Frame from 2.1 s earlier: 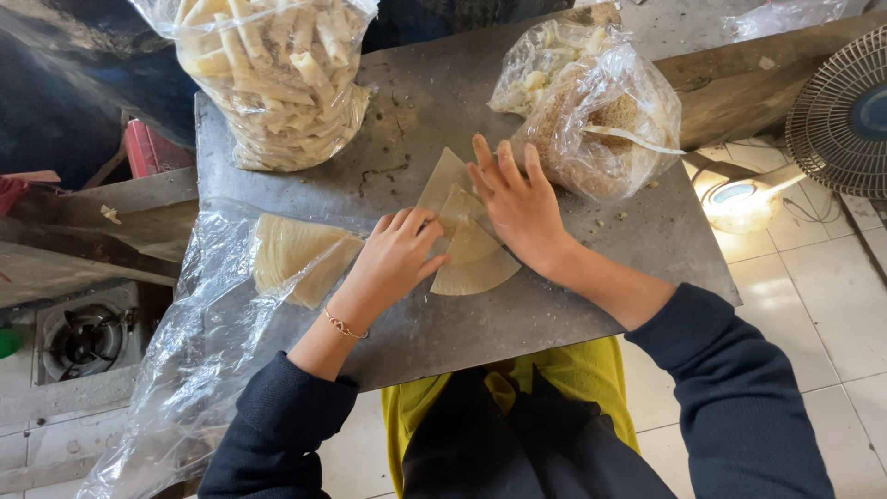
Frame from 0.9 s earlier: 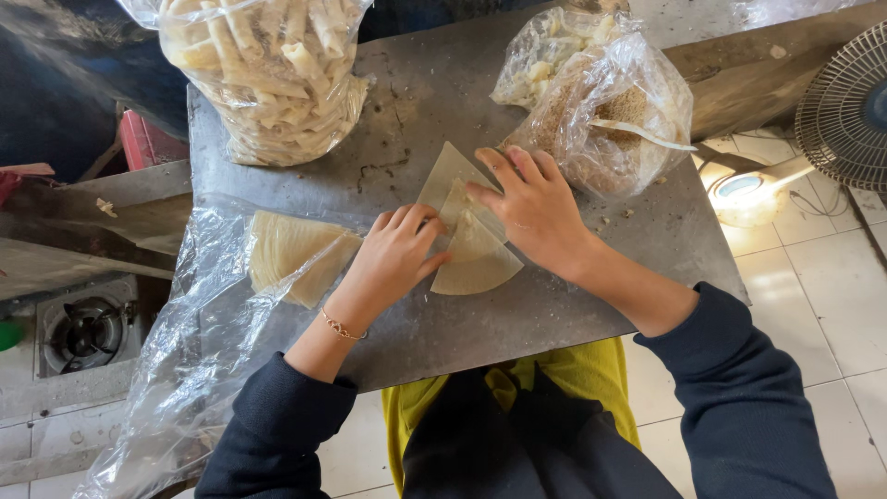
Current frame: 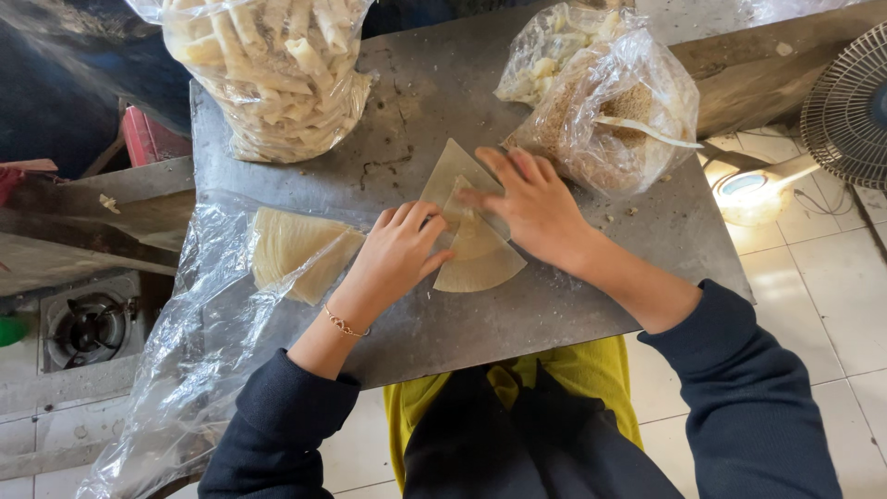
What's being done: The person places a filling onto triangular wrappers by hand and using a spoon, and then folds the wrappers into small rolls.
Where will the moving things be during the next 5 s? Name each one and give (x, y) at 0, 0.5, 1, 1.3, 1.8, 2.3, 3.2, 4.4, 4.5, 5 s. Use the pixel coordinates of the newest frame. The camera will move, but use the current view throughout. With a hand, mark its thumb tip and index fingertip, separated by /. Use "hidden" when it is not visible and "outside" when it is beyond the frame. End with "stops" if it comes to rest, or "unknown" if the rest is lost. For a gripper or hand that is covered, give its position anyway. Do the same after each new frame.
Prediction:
white plastic spoon: (647, 129) (647, 129) (647, 129) (647, 129) (647, 129) hidden hidden (539, 241) (522, 256) (507, 265)
left hand: (448, 259)/(439, 229) (447, 257)/(439, 227) (449, 255)/(438, 216) (448, 254)/(435, 216) (447, 254)/(436, 206) (446, 252)/(438, 225) (444, 265)/(450, 253) (438, 286)/(435, 283) (433, 291)/(435, 284) (430, 297)/(435, 282)
right hand: (513, 201)/(460, 185) (496, 185)/(464, 153) (496, 160)/(445, 138) (494, 156)/(450, 139) (490, 163)/(449, 134) (621, 119)/(596, 88) (637, 100)/(633, 92) (571, 240)/(575, 230) (548, 254)/(552, 239) (533, 279)/(529, 266)

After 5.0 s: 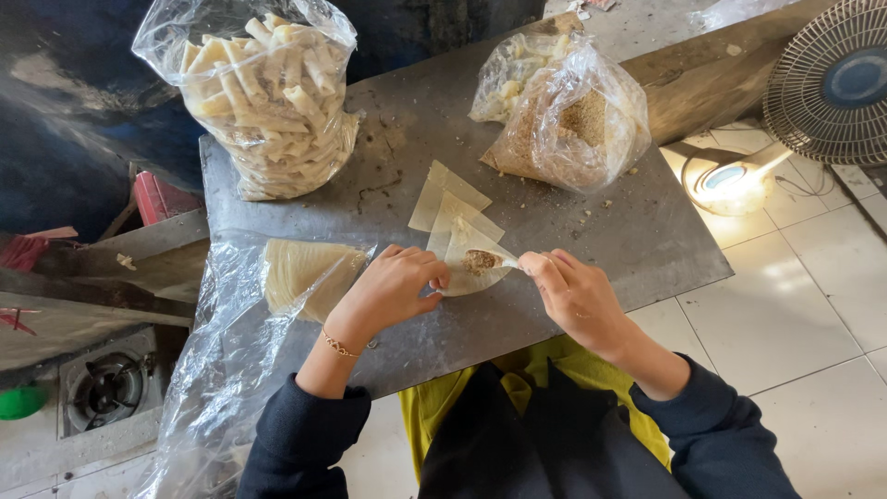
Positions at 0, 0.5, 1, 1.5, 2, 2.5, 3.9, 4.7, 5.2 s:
white plastic spoon: (502, 261) (547, 213) (603, 137) stops
left hand: (436, 303)/(439, 287) (433, 295)/(434, 285) (433, 300)/(435, 282) (440, 286)/(440, 281) (466, 293)/(472, 270) (465, 297)/(471, 278) (461, 297)/(475, 272) (458, 265)/(457, 260) (461, 260)/(457, 251)
right hand: (529, 273)/(523, 260) (590, 213)/(585, 197) (609, 141)/(628, 111) (516, 273)/(519, 259) (511, 276)/(514, 253) (511, 279)/(513, 264) (516, 289)/(489, 269) (485, 261)/(484, 256) (477, 256)/(488, 249)

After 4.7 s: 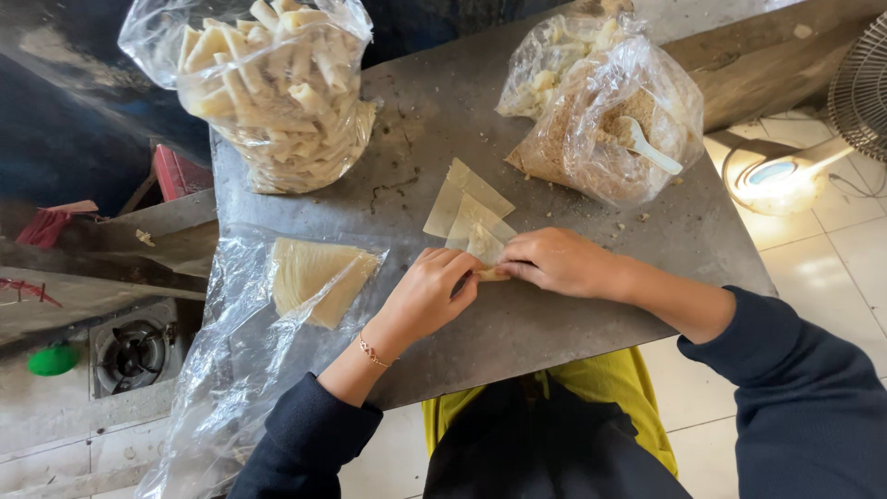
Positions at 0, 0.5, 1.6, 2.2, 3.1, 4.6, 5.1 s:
triangular wrapper: (486, 266) (489, 264) (486, 258) (486, 252) (486, 245) (482, 240) (480, 237)
left hand: (475, 280)/(474, 274) (479, 273)/(475, 264) (479, 275)/(483, 263) (471, 277)/(484, 250) (479, 269)/(481, 256) (469, 256)/(473, 244) (466, 257)/(473, 237)
right hand: (505, 274)/(503, 268) (496, 269)/(508, 261) (498, 269)/(496, 258) (512, 266)/(500, 259) (510, 259)/(498, 250) (506, 250)/(486, 236) (501, 247)/(486, 232)

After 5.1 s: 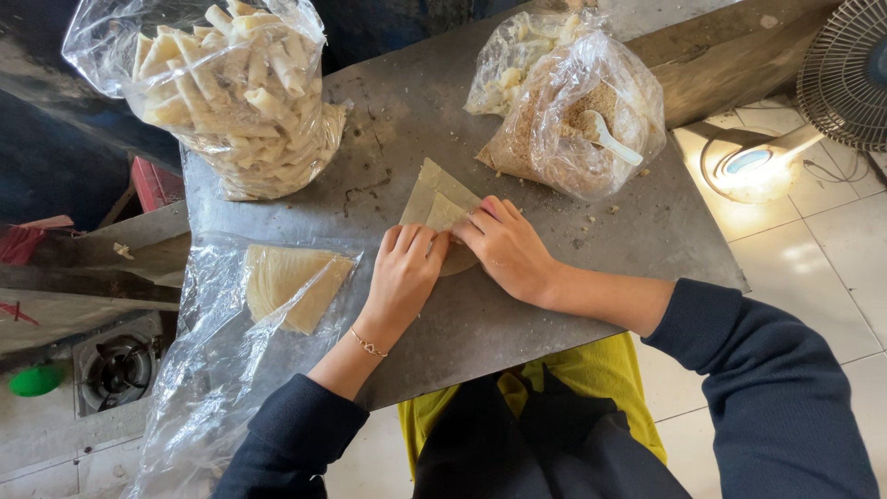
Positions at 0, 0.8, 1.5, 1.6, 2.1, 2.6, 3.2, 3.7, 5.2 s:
right hand: (472, 242)/(456, 228) (471, 240)/(454, 232) (462, 241)/(447, 221) (466, 238)/(448, 223) (466, 237)/(449, 224) (461, 238)/(453, 215) (466, 243)/(456, 219) (467, 246)/(460, 225) (460, 256)/(449, 238)

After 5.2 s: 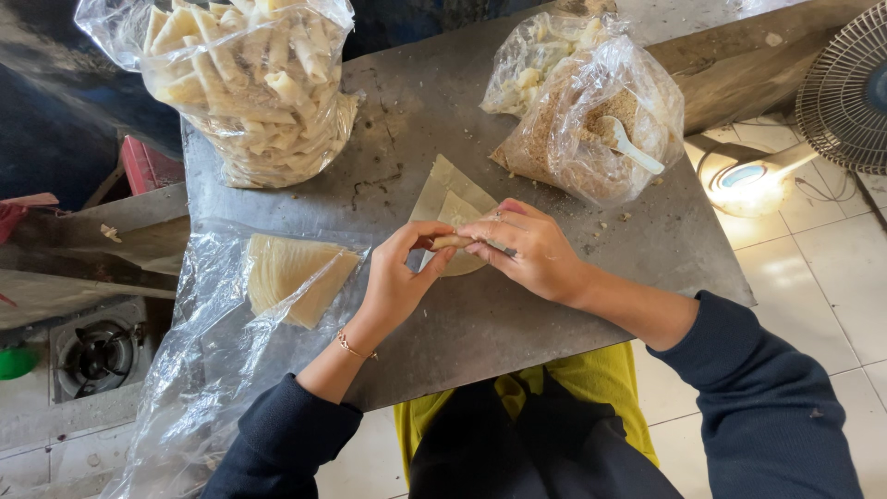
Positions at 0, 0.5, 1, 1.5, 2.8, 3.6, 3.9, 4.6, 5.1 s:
triangular wrapper: (452, 241) (461, 246) (461, 245) (457, 245) (461, 248) (453, 250) (454, 253) (436, 229) (352, 127)
left hand: (450, 252)/(447, 229) (455, 257)/(454, 243) (453, 259)/(449, 240) (453, 255)/(450, 236) (453, 258)/(449, 245) (455, 258)/(449, 245) (459, 262)/(445, 250) (437, 239)/(420, 229) (350, 144)/(324, 148)
right hand: (471, 251)/(461, 232) (473, 254)/(468, 240) (470, 255)/(467, 234) (468, 257)/(465, 233) (475, 254)/(468, 242) (475, 255)/(467, 243) (476, 256)/(475, 247) (479, 248)/(450, 215) (485, 235)/(463, 213)

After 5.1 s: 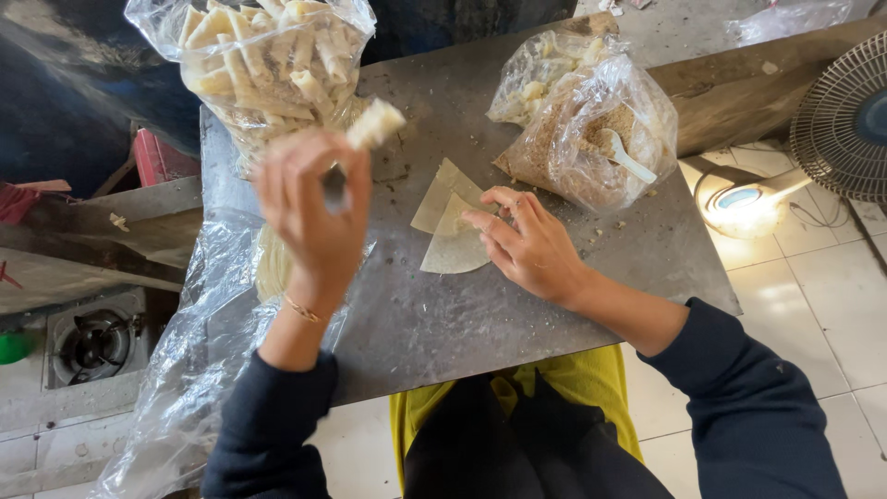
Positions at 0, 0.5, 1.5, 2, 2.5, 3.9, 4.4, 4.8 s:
white plastic spoon: (624, 158) (624, 158) (628, 147) (627, 150) (606, 146) (494, 221) (480, 243) (586, 159)
triangular wrapper: (371, 126) (349, 92) outside stops
left hand: (367, 142)/(344, 144) (232, 55)/(220, 40) (342, 170)/(310, 130) (388, 238)/(340, 177) (510, 228)/(500, 180) (426, 278)/(425, 263) (423, 276)/(422, 261) (434, 256)/(430, 258)
right hand: (487, 237)/(468, 214) (560, 179)/(550, 167) (634, 142)/(645, 131) (643, 162)/(647, 149) (635, 139)/(622, 137) (531, 205)/(516, 203) (514, 255)/(494, 250) (625, 173)/(610, 173)

